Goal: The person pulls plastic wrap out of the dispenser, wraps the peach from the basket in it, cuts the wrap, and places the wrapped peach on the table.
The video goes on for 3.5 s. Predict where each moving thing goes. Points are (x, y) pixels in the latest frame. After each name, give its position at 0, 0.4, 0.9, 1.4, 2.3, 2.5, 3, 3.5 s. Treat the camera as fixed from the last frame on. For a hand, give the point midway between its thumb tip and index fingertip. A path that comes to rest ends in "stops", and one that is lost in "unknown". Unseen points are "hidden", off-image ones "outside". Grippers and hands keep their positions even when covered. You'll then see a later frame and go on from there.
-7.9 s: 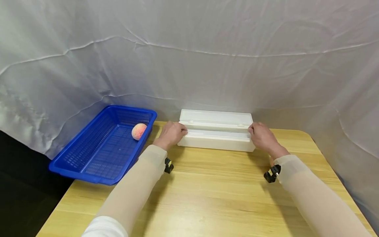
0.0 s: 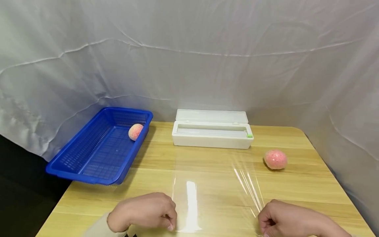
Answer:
left hand: (173, 230) (174, 230) (171, 234) (169, 233) (187, 172) (187, 171) (188, 167) (167, 147)
right hand: (270, 235) outside outside unknown

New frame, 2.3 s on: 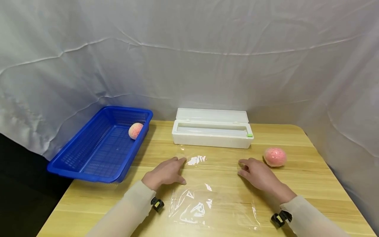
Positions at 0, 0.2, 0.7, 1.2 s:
left hand: (187, 170) (187, 169) (188, 166) (167, 145)

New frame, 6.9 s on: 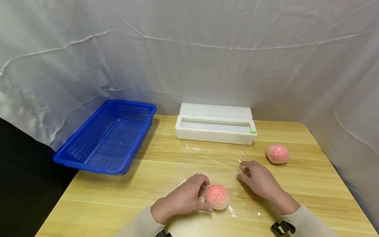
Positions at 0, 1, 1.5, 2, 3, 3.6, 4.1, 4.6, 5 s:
pink and cream peach: (217, 197) (217, 197) (219, 198) (218, 192) (215, 177) (214, 172) (214, 170) (214, 166) (215, 165)
clear plastic wrap sheet: (218, 176) (216, 175) (216, 173) (215, 170) (216, 165) (210, 165) (207, 163) (207, 160) (213, 158)
left hand: (211, 199) (201, 207) (221, 204) (219, 191) (216, 172) (209, 162) (189, 156) (193, 145) (217, 165)
right hand: (240, 170) (235, 212) (235, 210) (237, 203) (235, 171) (216, 174) (217, 169) (215, 165) (214, 163)

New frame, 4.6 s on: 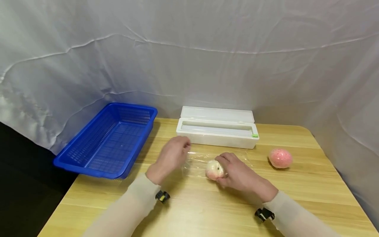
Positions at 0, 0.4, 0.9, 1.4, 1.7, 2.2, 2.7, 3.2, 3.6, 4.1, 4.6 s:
pink and cream peach: (215, 170) (217, 169) (218, 165) (215, 164) (214, 162) (215, 161) (215, 160) (216, 159) (216, 156) stops
clear plastic wrap sheet: (208, 165) (215, 163) (218, 162) (213, 163) (212, 162) (209, 160) (209, 158) (216, 157) (219, 155) (222, 154) (215, 154)
left hand: (194, 149) (218, 169) (220, 166) (218, 163) (217, 161) (191, 156) unknown
right hand: (217, 169) (215, 167) (217, 163) (216, 166) (217, 163) (217, 163) (216, 162) (215, 159) (224, 156) (236, 156) (218, 154)

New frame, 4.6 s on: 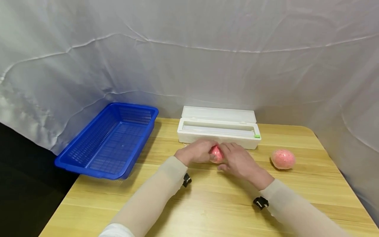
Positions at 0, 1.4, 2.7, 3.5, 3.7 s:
clear plastic wrap sheet: (217, 154) (216, 149) (220, 150) (230, 153) (230, 153)
left hand: (219, 152) (217, 148) (218, 146) (229, 139) (230, 138)
right hand: (220, 155) (217, 148) (230, 144) (253, 137) (255, 138)

